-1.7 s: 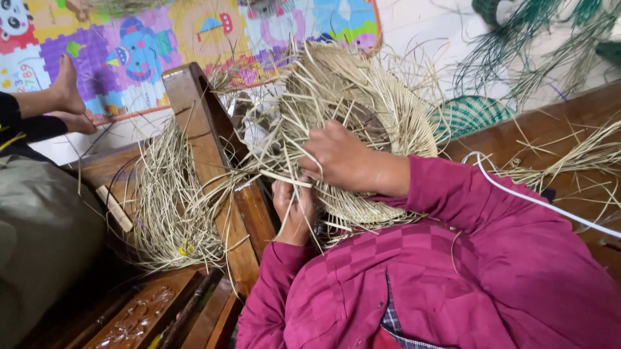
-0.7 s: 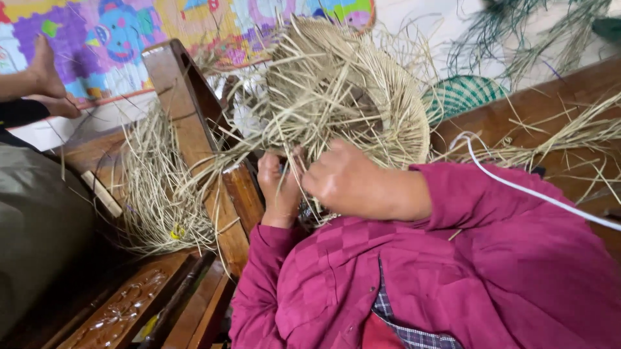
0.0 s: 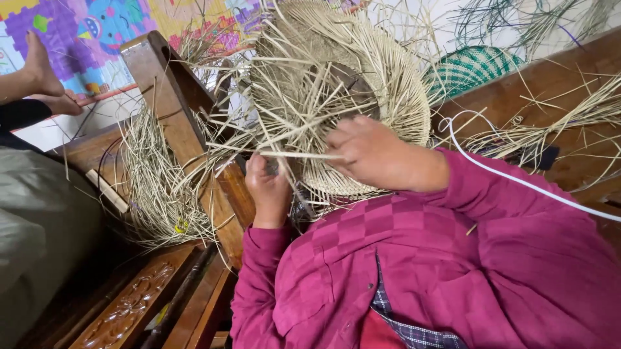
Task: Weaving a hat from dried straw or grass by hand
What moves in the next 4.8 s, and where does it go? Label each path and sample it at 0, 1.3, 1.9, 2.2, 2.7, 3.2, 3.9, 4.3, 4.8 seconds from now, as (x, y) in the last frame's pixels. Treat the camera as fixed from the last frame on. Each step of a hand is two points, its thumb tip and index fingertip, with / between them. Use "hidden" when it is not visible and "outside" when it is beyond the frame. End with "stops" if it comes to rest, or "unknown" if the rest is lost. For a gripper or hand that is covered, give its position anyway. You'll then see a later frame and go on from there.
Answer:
partly woven straw hat: (343, 97) (336, 83) (326, 83) (326, 86) (333, 91) (340, 93) (333, 90) stops
left hand: (282, 154)/(278, 157) (267, 145)/(271, 155) (272, 156)/(274, 160) (271, 159)/(275, 159) (269, 160)/(275, 158) (270, 155)/(275, 153) (277, 158)/(282, 156) stops
right hand: (331, 160)/(338, 160) (274, 187)/(285, 190) (281, 164)/(256, 169) (293, 150)/(274, 159) (269, 152)/(267, 145) (268, 163)/(272, 151) (287, 159)/(294, 158) (281, 121)/(284, 136) (273, 152)/(284, 146)

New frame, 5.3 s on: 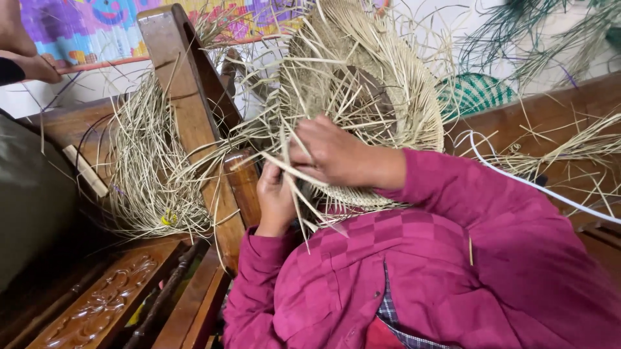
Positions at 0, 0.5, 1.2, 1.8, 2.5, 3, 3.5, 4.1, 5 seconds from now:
right hand: (293, 165)/(292, 157) (316, 178)/(309, 180) (296, 169)/(292, 164) (295, 159)/(293, 160) (327, 168)/(318, 172) (311, 159)/(319, 152) (318, 163)/(321, 158) (296, 171)/(280, 171) (312, 154)/(311, 150)

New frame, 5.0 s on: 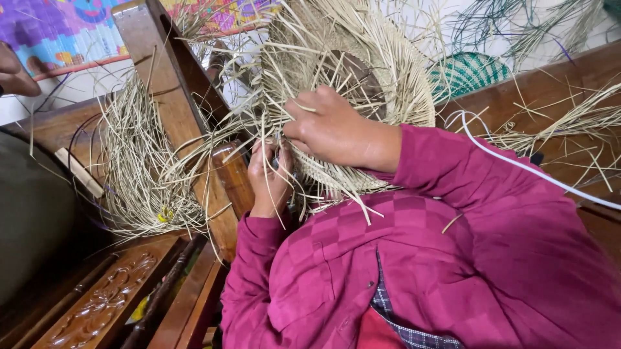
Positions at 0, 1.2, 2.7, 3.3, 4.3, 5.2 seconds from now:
left hand: (286, 143)/(285, 148) (284, 144)/(278, 142) (283, 142)/(276, 141) (274, 136)/(279, 146) (284, 142)/(285, 141) (289, 140)/(285, 143)
right hand: (297, 138)/(296, 134) (296, 127)/(306, 128) (281, 138)/(276, 132) (302, 110)/(305, 103) (294, 124)/(295, 122) (284, 126)/(297, 124)

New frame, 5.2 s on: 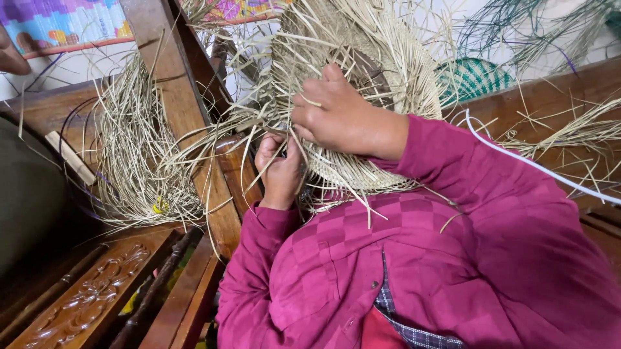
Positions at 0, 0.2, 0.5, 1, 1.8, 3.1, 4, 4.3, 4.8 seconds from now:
left hand: (296, 135)/(292, 138) (294, 141)/(294, 141) (294, 140)/(292, 137) (290, 139)/(289, 141) (298, 138)/(291, 136) (284, 142)/(287, 147) (306, 150)/(300, 155) (308, 152)/(299, 149) (303, 152)/(297, 153)
right hand: (294, 120)/(307, 119) (293, 123)/(301, 120) (307, 123)/(309, 121) (296, 120)/(302, 120) (297, 156)/(299, 154) (368, 139)/(369, 111) (382, 163)/(373, 155) (320, 152)/(316, 149) (316, 151)/(311, 146)

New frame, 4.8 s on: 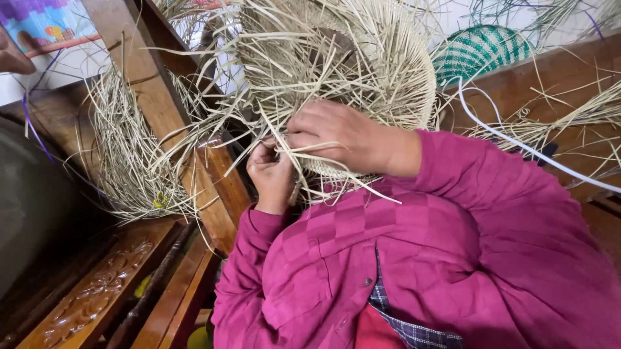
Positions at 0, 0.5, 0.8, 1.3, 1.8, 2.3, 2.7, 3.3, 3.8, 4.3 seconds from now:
partly woven straw hat: (339, 78) (338, 68) (339, 64) (334, 69) (334, 72) (340, 69) (340, 76) stops
left hand: (289, 143)/(284, 144) (288, 141)/(286, 145) (276, 148)/(281, 152) (277, 144)/(284, 143) (277, 143)/(282, 144) (279, 147)/(274, 144) (282, 148)/(287, 155) (284, 150)/(290, 155) (280, 146)/(290, 148) (280, 144)/(285, 146)
right hand: (295, 144)/(289, 140) (302, 178)/(286, 180) (294, 191)/(302, 189) (287, 150)/(292, 144) (289, 141)/(285, 136) (303, 60)/(297, 70) (299, 134)/(296, 140) (281, 148)/(283, 148) (301, 148)/(294, 147) (302, 141)/(307, 140)

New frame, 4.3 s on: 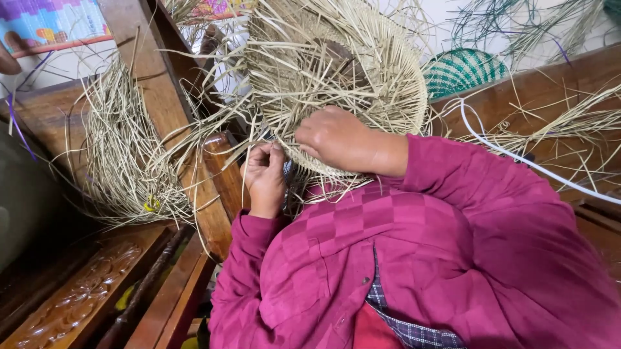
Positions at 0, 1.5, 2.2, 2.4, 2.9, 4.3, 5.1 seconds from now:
right hand: (302, 141)/(305, 141) (280, 145)/(280, 143) (304, 137)/(307, 142) (301, 139)/(300, 139) (268, 177)/(243, 171) (279, 170)/(281, 169) (296, 134)/(289, 140)

